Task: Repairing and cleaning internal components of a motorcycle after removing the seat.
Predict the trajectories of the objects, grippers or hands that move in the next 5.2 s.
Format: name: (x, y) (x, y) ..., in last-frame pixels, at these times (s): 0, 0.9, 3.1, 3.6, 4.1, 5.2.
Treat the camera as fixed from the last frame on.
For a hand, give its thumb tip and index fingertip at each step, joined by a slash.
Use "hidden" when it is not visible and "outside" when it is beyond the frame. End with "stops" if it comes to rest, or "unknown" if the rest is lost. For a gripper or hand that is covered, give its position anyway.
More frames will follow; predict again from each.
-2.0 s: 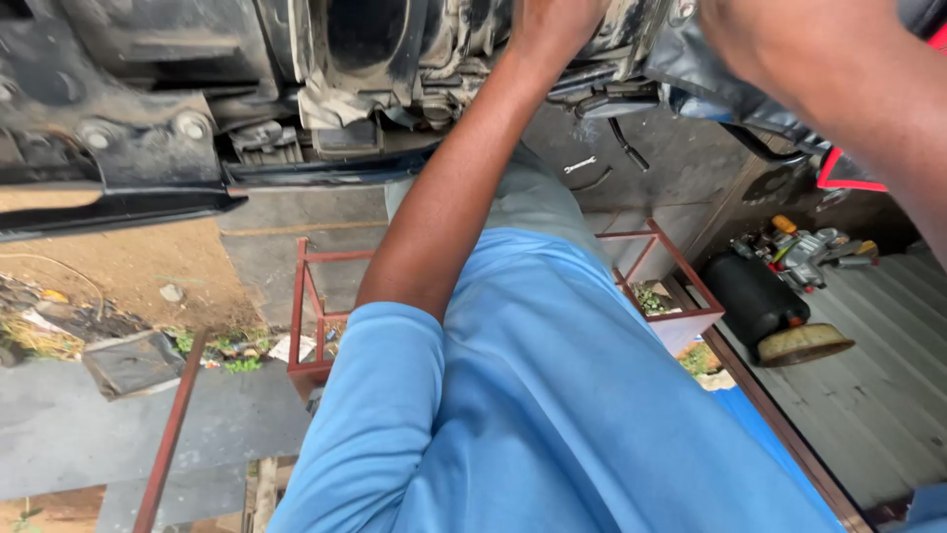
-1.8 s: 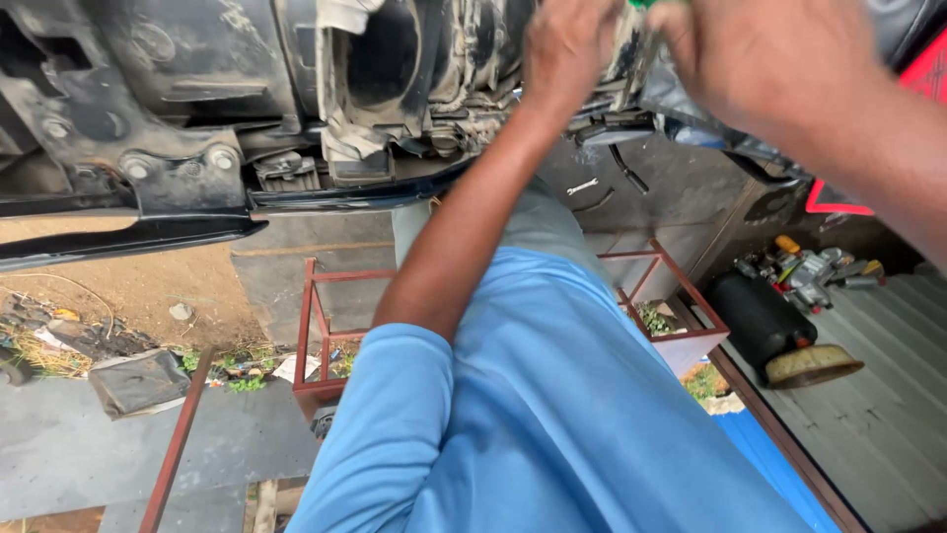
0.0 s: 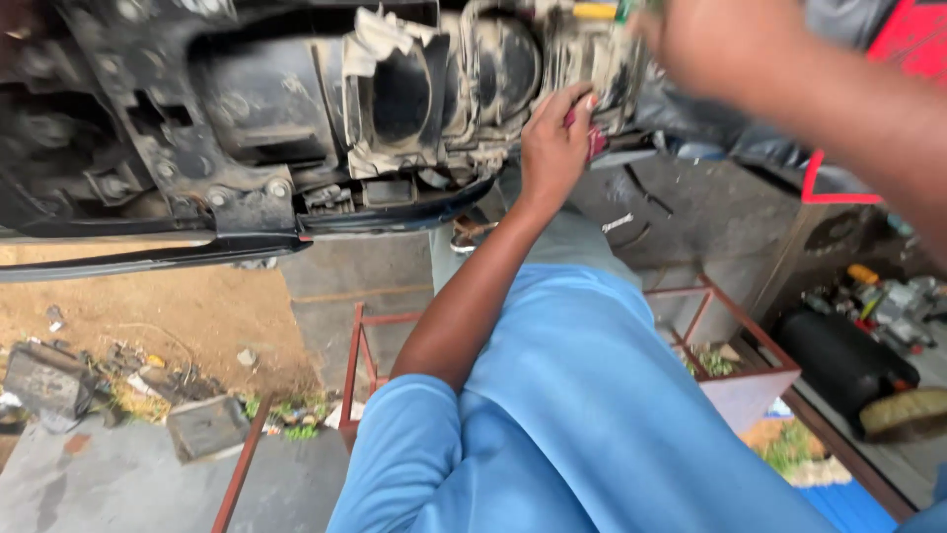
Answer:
green and yellow screwdriver: hidden (612, 14) hidden hidden outside (597, 110)
maroon cleaning rag: (590, 136) (579, 165) hidden hidden outside (604, 143)
left hand: (589, 94)/(587, 80) (581, 129)/(576, 120) unknown

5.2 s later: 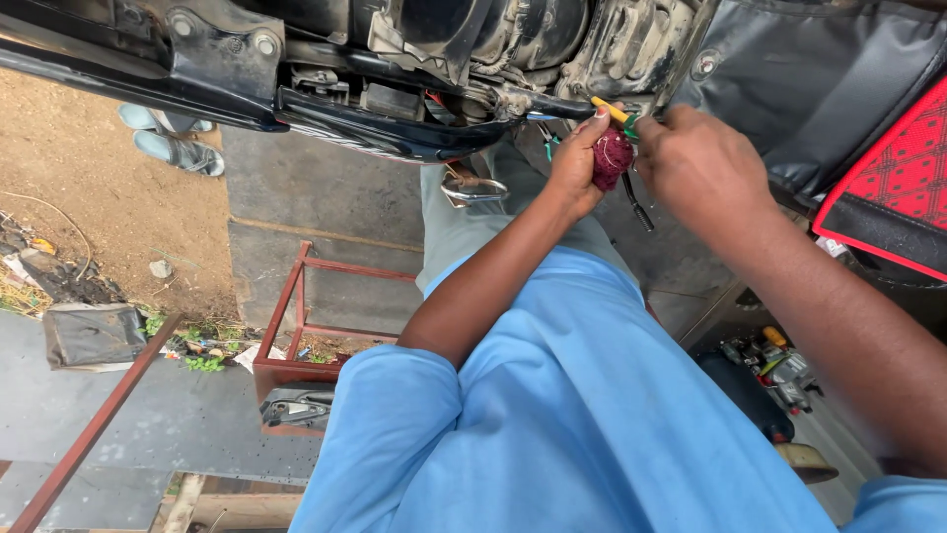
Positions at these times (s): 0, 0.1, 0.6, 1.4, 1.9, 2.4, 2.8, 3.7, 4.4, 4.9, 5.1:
green and yellow screwdriver: (623, 120) (621, 115) (616, 110) (617, 112) (618, 110) (618, 110) (620, 108) (683, 18) (683, 14) (750, 139) (716, 228)
maroon cleaning rag: (611, 157) (606, 160) (623, 144) hidden hidden hidden hidden (676, 56) (683, 59) (591, 88) (593, 197)
left hand: (601, 112)/(622, 108) (598, 110)/(617, 116) (619, 135)/(626, 87) (615, 132)/(635, 94) (610, 132)/(632, 90) (614, 132)/(628, 89) (614, 122)/(633, 91) (670, 45)/outside (682, 45)/outside (593, 86)/(608, 64) (617, 161)/(621, 153)
right hand: (643, 159)/(645, 130) (638, 157)/(635, 132) (657, 119)/(681, 138) (635, 164)/(633, 134) (652, 135)/(679, 150) (652, 153)/(638, 104) (644, 133)/(648, 116) (700, 44)/(719, 32) (712, 45)/(706, 0) (770, 163)/(790, 157) (718, 268)/(742, 259)

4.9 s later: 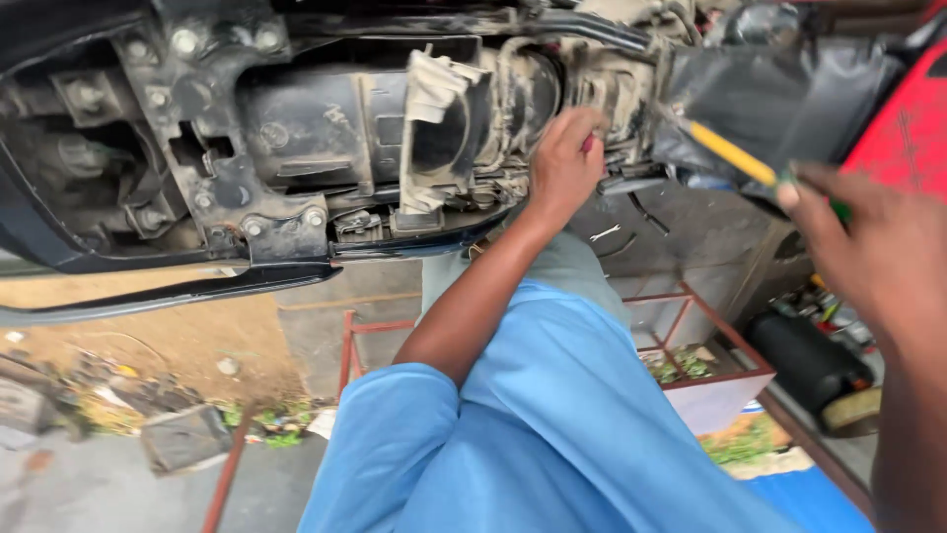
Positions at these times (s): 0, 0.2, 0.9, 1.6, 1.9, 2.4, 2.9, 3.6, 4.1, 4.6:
green and yellow screwdriver: (762, 173) (752, 241) (852, 239) (916, 14) (832, 20) (827, 3) (788, 50) (783, 49) (781, 53) (739, 60)
maroon cleaning rag: (590, 144) (620, 229) (674, 203) (722, 109) (735, 115) (757, 109) (782, 101) (776, 94) (769, 102) hidden
left hand: (592, 140)/(601, 119) (634, 192)/(635, 182) (689, 164)/(690, 158) (732, 100)/(732, 51) (740, 99)/(747, 63) (746, 98)/(754, 60) (777, 88)/(803, 30) (779, 55)/(791, 17) (757, 74)/(784, 21) (729, 76)/(756, 23)
right hand: (790, 196)/(808, 180) (766, 281)/(789, 263) (867, 281)/(891, 260) outside (852, 54)/(875, 28) (842, 38)/(856, 15) (862, 89)/(848, 52) (849, 95)/(813, 56) (841, 93)/(839, 49) (774, 101)/(775, 76)

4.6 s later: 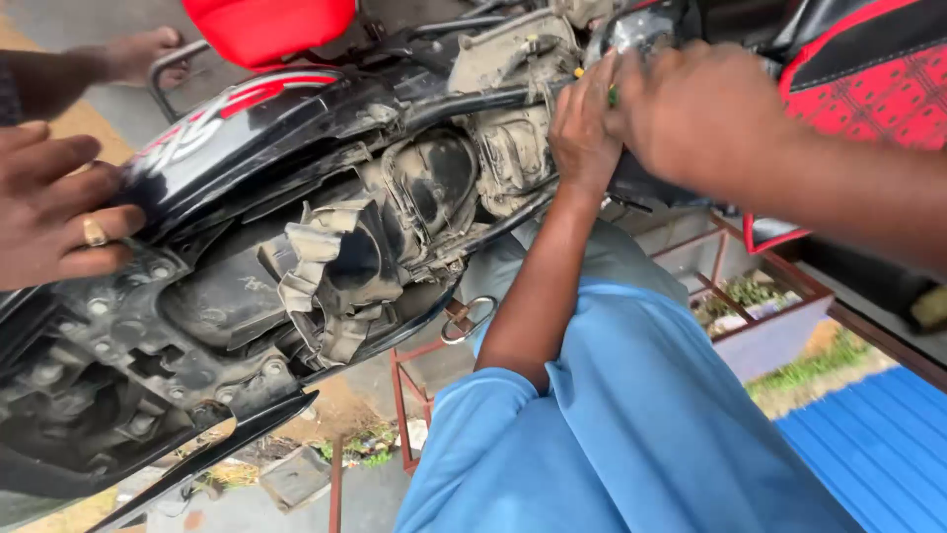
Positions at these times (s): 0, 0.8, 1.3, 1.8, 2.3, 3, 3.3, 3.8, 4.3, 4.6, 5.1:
green and yellow screwdriver: (605, 90) (621, 86) (636, 77) (620, 60) (622, 110) (587, 104) (582, 99) (583, 84) (596, 198) (575, 178) (563, 168)
maroon cleaning rag: hidden hidden hidden hidden (618, 162) (571, 153) (565, 148) (576, 206) (587, 259) (575, 246) (575, 243)
left hand: (608, 95)/(609, 49) (628, 67)/(616, 35) (630, 79)/(626, 50) (615, 59)/(610, 31) (609, 133)/(601, 93) (547, 136)/(533, 97) (545, 131)/(527, 95) (568, 110)/(539, 94) (586, 245)/(569, 221) (561, 231)/(549, 209) (559, 223)/(541, 202)
right hand: (645, 130)/(641, 101) (669, 102)/(646, 53) (658, 103)/(653, 68) (634, 81)/(612, 34) (655, 180)/(628, 129) (599, 174)/(574, 143) (588, 166)/(574, 141) (592, 161)/(567, 115) (603, 283)/(584, 257) (586, 265)/(569, 242) (571, 262)/(561, 239)

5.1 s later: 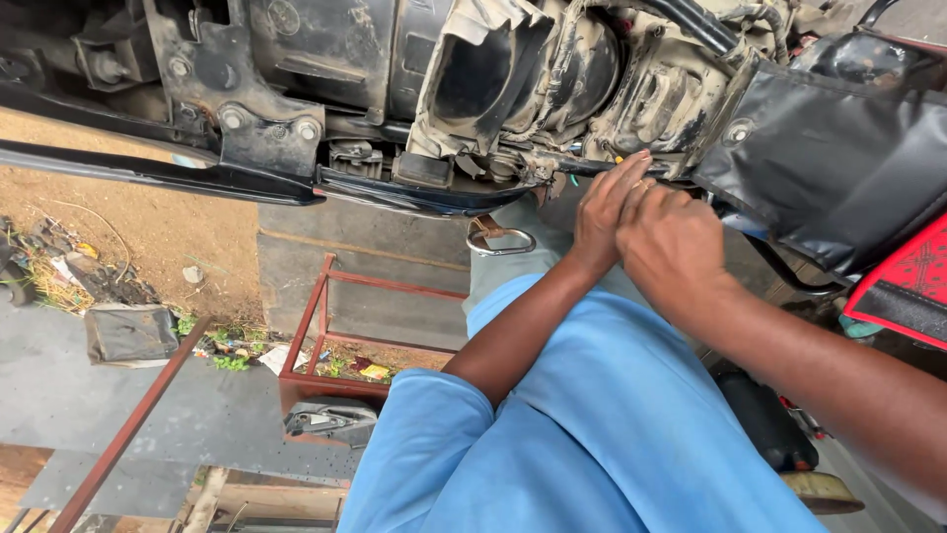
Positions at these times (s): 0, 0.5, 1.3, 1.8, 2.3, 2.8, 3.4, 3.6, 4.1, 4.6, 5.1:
green and yellow screwdriver: (633, 173) (634, 163) (604, 226) (619, 221) stops
maroon cleaning rag: (646, 218) (648, 216) (512, 408) (609, 342) (636, 305) (731, 336) (579, 203) (260, 277) (478, 352) (542, 87) (577, 107)
dusty plastic air filter cover: (476, 81) (476, 81) (476, 81) (476, 81) (563, 73) (469, 41) outside outside (447, 177) outside outside
left hand: (644, 190)/(647, 158) (640, 194)/(661, 156) (518, 379)/(526, 368) (598, 298)/(615, 248) (462, 220)/(484, 188) (262, 93)/(338, 50) outside/(256, 13) outside (500, 241)/(563, 187) outside outside
right hand: (648, 223)/(651, 198) (684, 202)/(686, 200) (615, 268)/(622, 257) (604, 359)/(617, 327) (604, 305)/(673, 300) (680, 379)/(680, 351) (528, 214)/(543, 198) (302, 268)/(296, 223) (477, 298)/(541, 217) (598, 13)/(565, 30) (611, 37)/(595, 89)

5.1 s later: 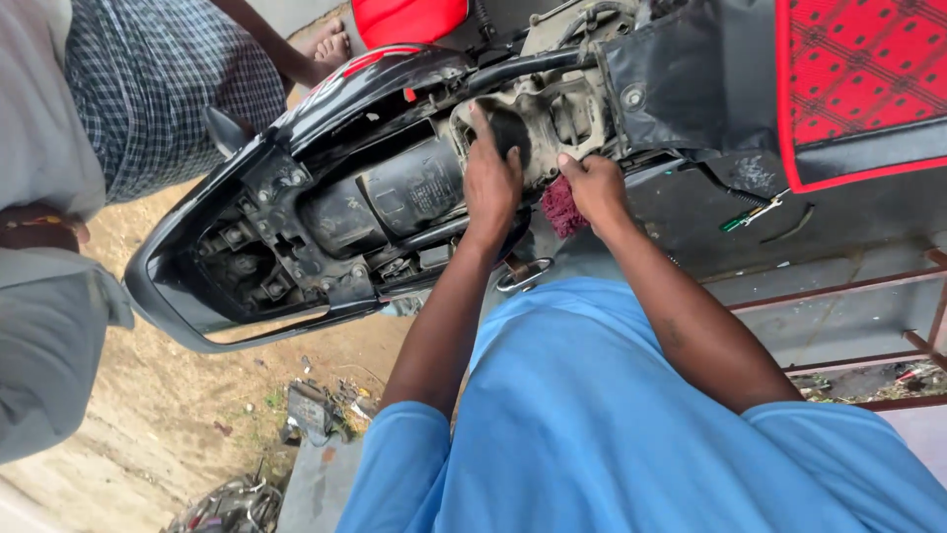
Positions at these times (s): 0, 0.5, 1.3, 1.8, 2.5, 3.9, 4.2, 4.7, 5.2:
maroon cleaning rag: (564, 206) (575, 185) (626, 174) (626, 166) (618, 144) (622, 130) (618, 179) (599, 158) (581, 138)
dusty plastic air filter cover: (530, 129) (524, 112) (546, 109) (561, 105) (555, 122) (546, 125) (556, 129) (548, 126) (556, 121)
left hand: (514, 153)/(465, 106) (510, 171)/(494, 120) (528, 155)/(496, 95) (537, 124)/(537, 73) (572, 115)/(547, 93) (554, 149)/(546, 104) (563, 157)/(539, 116) (538, 116)/(536, 80) (554, 112)/(554, 92)
right hand: (559, 159)/(573, 187) (583, 133)/(593, 161) (618, 126)/(635, 129) (620, 114)/(633, 122) (621, 91)/(622, 83) (625, 83)/(624, 80) (610, 152)/(611, 136) (591, 169)/(606, 169) (580, 105)/(577, 100)

